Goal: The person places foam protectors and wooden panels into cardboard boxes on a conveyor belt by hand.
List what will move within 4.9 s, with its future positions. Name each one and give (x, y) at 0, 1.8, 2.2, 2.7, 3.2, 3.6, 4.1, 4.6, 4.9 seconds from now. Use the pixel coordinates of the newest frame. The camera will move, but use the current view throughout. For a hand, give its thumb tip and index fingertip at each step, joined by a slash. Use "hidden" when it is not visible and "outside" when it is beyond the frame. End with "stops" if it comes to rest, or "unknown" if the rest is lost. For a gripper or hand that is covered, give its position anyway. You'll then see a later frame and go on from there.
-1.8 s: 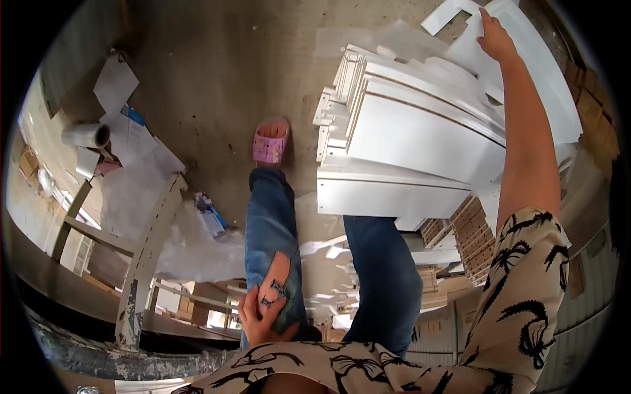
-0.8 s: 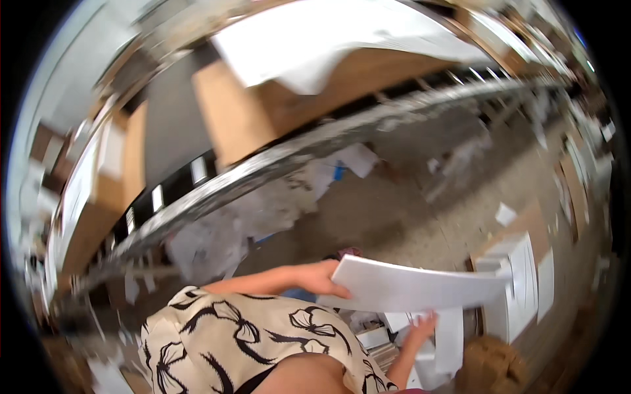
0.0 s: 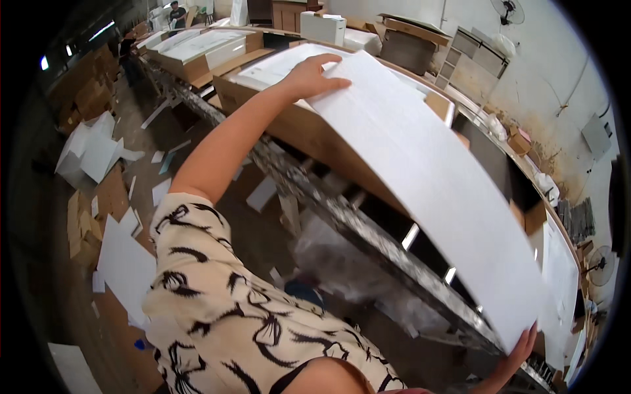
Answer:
left hand: (347, 83)/(339, 62) (359, 90)/(354, 82) (454, 327)/(457, 323) outside outside outside outside outside outside
right hand: (528, 330)/(534, 318) outside outside outside outside outside outside outside outside

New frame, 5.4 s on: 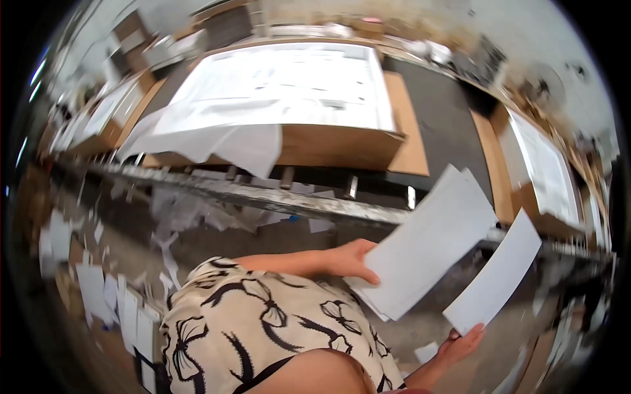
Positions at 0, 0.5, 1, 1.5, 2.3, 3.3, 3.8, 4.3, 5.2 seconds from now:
small white panel: (495, 274) (276, 52) hidden hidden hidden hidden hidden hidden hidden
bunch of small white panels: (424, 244) (263, 197) (435, 199) (544, 241) (579, 202) (594, 226) (595, 224) (601, 250) (602, 237)
small white panel: hidden hidden hidden (558, 255) (580, 184) hidden hidden hidden hidden
small white panel: hidden hidden hidden hidden hidden (594, 240) (601, 213) hidden hidden
left hand: (374, 286)/(385, 268) (266, 269)/(263, 250) (406, 264)/(409, 247) (522, 278)/(522, 267) (570, 230)/(566, 218) (588, 240)/(586, 236) (592, 238)/(589, 233) (598, 260)/(596, 257) (600, 248)/(599, 247)
right hand: (481, 323)/(477, 317) (319, 62)/(314, 69) (452, 226)/(443, 218) (543, 272)/(540, 266) (575, 212)/(569, 212) (593, 250)/(592, 248) (597, 220)/(594, 219) (598, 266)/(596, 265) (605, 248)/(605, 248)

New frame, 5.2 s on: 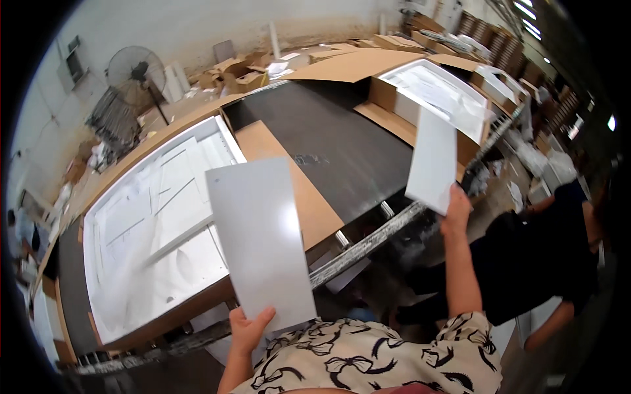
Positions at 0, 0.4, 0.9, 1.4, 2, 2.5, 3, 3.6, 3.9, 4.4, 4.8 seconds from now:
bunch of small white panels: (260, 244) (283, 242) (251, 344) outside outside outside outside hidden hidden hidden hidden
small white panel: (434, 161) (435, 88) hidden hidden hidden hidden hidden hidden hidden hidden hidden
left hand: (271, 310)/(270, 304) (319, 294)/(309, 289) (306, 380)/(300, 372) outside outside outside outside unknown
right hand: (455, 183)/(448, 185) (410, 103)/(405, 108) (327, 326)/(321, 333) outside outside outside (134, 362)/(136, 360) (97, 389)/(98, 388) (105, 377)/(105, 375) (93, 390)/(95, 389) (95, 393)/(97, 392)

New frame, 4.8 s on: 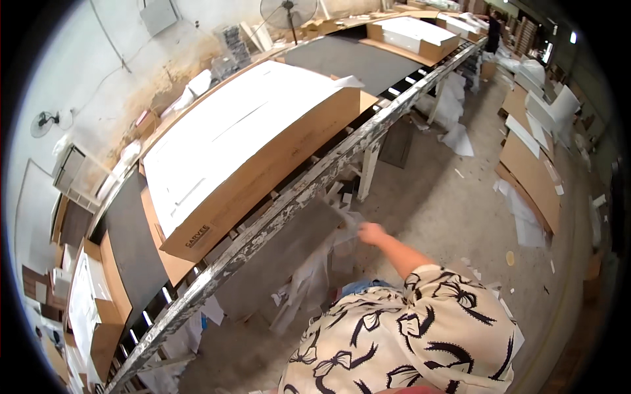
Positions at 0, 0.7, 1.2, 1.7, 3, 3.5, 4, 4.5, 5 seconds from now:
left hand: (259, 373)/(262, 372) (282, 368)/(281, 365) (308, 393)/(311, 392) outside outside outside (259, 381)/(259, 380) (301, 321)/(301, 322) (298, 268)/(298, 268)
right hand: (362, 236)/(362, 234) (377, 303)/(379, 300) (299, 322)/(299, 319) (255, 334)/(258, 328) (181, 371)/(183, 368) (269, 351)/(275, 347) (280, 278)/(281, 274) (286, 228)/(290, 221) (243, 197)/(247, 189)

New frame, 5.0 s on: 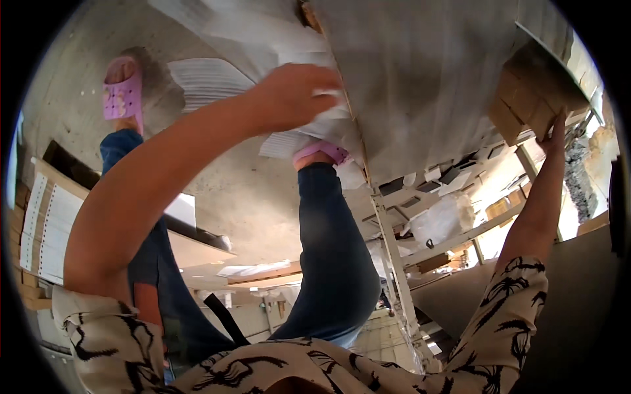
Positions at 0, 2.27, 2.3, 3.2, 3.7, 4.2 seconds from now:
long taped brown cardboard box: (537, 91) (443, 85) (436, 81) hidden (536, 389) (544, 357)
long taped brown cardboard box: hidden (210, 87) (151, 105) hidden hidden hidden
left hand: (332, 100)/(332, 83) (171, 270)/(134, 171) (149, 293)/(113, 187) unknown
right hand: (558, 106)/(549, 109) (439, 63)/(468, 66) (430, 65)/(456, 62) unknown

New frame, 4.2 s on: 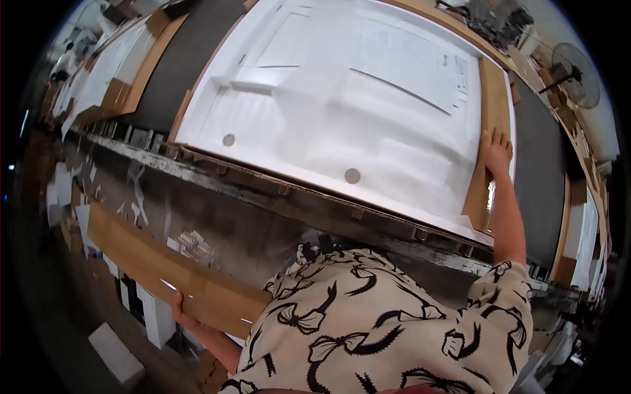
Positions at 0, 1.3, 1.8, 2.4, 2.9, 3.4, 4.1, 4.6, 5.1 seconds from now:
long taped brown cardboard box: (490, 140) (490, 112) hidden hidden hidden hidden hidden hidden hidden
long taped brown cardboard box: (177, 276) (140, 283) (94, 171) (99, 96) (131, 69) (116, 69) hidden hidden hidden
left hand: (178, 295)/(179, 275) (151, 300)/(149, 287) (91, 187)/(92, 173) (89, 90)/(95, 87) (123, 76)/(128, 73) (105, 93)/(107, 92) (149, 252)/(155, 254) (150, 268)/(155, 273) (156, 267)/(154, 273)
right hand: (483, 132)/(495, 127) (458, 141)/(472, 127) (93, 155)/(101, 153) (99, 76)/(105, 80) (135, 60)/(139, 59) (131, 66)/(131, 62) (78, 176)/(77, 177) (143, 241)/(143, 243) (147, 234)/(147, 238)

